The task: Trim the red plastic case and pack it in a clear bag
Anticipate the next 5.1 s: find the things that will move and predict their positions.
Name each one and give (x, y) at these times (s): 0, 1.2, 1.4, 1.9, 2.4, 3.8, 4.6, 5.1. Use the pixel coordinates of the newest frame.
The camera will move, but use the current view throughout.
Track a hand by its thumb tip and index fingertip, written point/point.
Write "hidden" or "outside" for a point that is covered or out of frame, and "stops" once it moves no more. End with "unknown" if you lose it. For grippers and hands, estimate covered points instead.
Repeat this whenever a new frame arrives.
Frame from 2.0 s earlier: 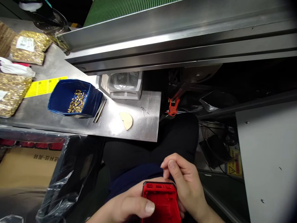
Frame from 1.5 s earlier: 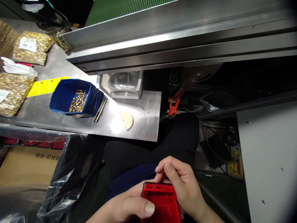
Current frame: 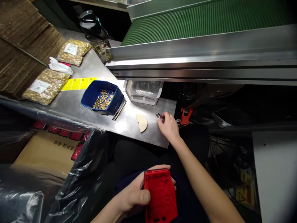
red and black plastic case: (160, 196) (166, 195) (167, 197) (165, 193) (163, 190) (162, 181) (165, 192) (164, 198)
metal nail clippers: (160, 116) (164, 176) (163, 173) (166, 176) (162, 178) (162, 180) (166, 174) (157, 175)
left hand: (148, 197)/(168, 168) (171, 196)/(173, 169) (170, 189)/(173, 169) (166, 197)/(170, 165) (172, 207)/(170, 165) (171, 212)/(164, 161) (162, 195)/(169, 164) (159, 196)/(172, 169)
right hand: (159, 119)/(160, 118) (170, 185)/(164, 179) (170, 181)/(164, 178) (171, 184)/(167, 179) (168, 185)/(163, 182) (166, 188)/(162, 186) (175, 189)/(170, 178) (169, 188)/(163, 180)

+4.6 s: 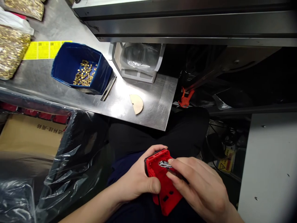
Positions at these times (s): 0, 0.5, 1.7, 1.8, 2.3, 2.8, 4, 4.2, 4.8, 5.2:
red and black plastic case: (162, 181) (162, 188) (162, 194) (161, 193) (160, 188) (161, 182) (156, 163) (152, 159) (151, 149) (152, 151)
metal nail clippers: (166, 165) (155, 167) (154, 112) (156, 108) (154, 108) (153, 112) stops
left hand: (160, 188)/(167, 149) (157, 191)/(170, 154) outside/(173, 164) outside/(172, 164) outside/(169, 158) outside/(168, 150) (149, 139)/(163, 139) (150, 138)/(157, 141) (154, 154)/(154, 133) (148, 138)/(156, 135)
right hand: (174, 176)/(169, 166) (167, 176)/(160, 168) (153, 114)/(156, 111) (154, 112)/(156, 109) (153, 115)/(157, 109) (167, 115)/(168, 114) (156, 184)/(154, 176) (157, 176)/(157, 173) (153, 159)/(155, 167) (153, 154)/(154, 162)

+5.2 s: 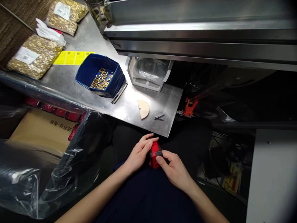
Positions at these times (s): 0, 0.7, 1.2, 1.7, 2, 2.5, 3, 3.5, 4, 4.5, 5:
red and black plastic case: (156, 154) (154, 155) (154, 152) (156, 147) (156, 150) (155, 149) (157, 156) (159, 162) (159, 160) (161, 162) (155, 157)
left hand: (153, 141)/(160, 139) (148, 135)/(162, 143) (153, 138)/(161, 140) (150, 137)/(159, 131) (155, 139)/(160, 137) (154, 135)/(159, 132) (161, 156)/(163, 139) (165, 173)/(164, 142) (167, 174)/(166, 143) (164, 179)/(165, 146) (157, 148)/(158, 139)
right hand: (156, 157)/(157, 166) (152, 155)/(150, 159) (151, 157)/(150, 150) (157, 150)/(154, 151) (155, 149)/(152, 150) (157, 142)/(152, 139) (164, 155)/(163, 153) (169, 164)/(161, 150) (165, 161)/(165, 139) (171, 160)/(168, 163) (157, 164)/(158, 174)

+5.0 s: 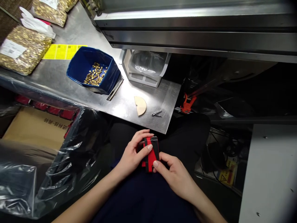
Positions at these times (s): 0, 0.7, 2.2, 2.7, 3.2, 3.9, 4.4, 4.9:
red and black plastic case: (151, 154) (152, 150) (113, 170) (125, 176) (135, 178) (137, 179) (135, 178) (134, 178)
beige half-round sponge: (141, 105) (141, 105) (137, 105) (150, 163) (149, 177) (140, 184) (140, 181) (139, 181)
left hand: (153, 145)/(155, 136) (147, 134)/(154, 130) (94, 170)/(124, 145) (124, 145)/(137, 152) (139, 147)/(147, 157) (139, 150)/(147, 156) (137, 149)/(145, 156) (136, 149)/(145, 155)
right hand: (154, 161)/(155, 171) (151, 156)/(153, 162) (136, 108)/(142, 101) (149, 167)/(148, 161) (148, 185)/(152, 187) (146, 185)/(151, 188) (144, 180)/(151, 183) (140, 181)/(151, 185)

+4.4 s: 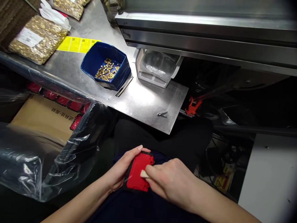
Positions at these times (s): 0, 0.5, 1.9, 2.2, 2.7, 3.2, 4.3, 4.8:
red and black plastic case: (140, 172) (139, 172) (137, 171) (137, 170) (137, 168) (139, 170) (136, 160) (126, 150)
beige half-round sponge: (145, 175) (144, 175) (147, 171) (147, 168) (149, 162) (144, 175) (148, 131) (139, 109)
left hand: (143, 145)/(150, 152) (142, 145)/(149, 151) (140, 144)/(148, 151) (141, 144)/(148, 151) (139, 143)/(148, 150) (141, 143)/(148, 150) (137, 133)/(147, 145) (121, 131)/(131, 132)
right hand: (149, 175)/(155, 178) (145, 175)/(155, 180) (148, 170)/(154, 174) (149, 167)/(155, 172) (151, 166)/(154, 169) (146, 176)/(154, 179) (144, 125)/(148, 130) (196, 109)/(191, 105)

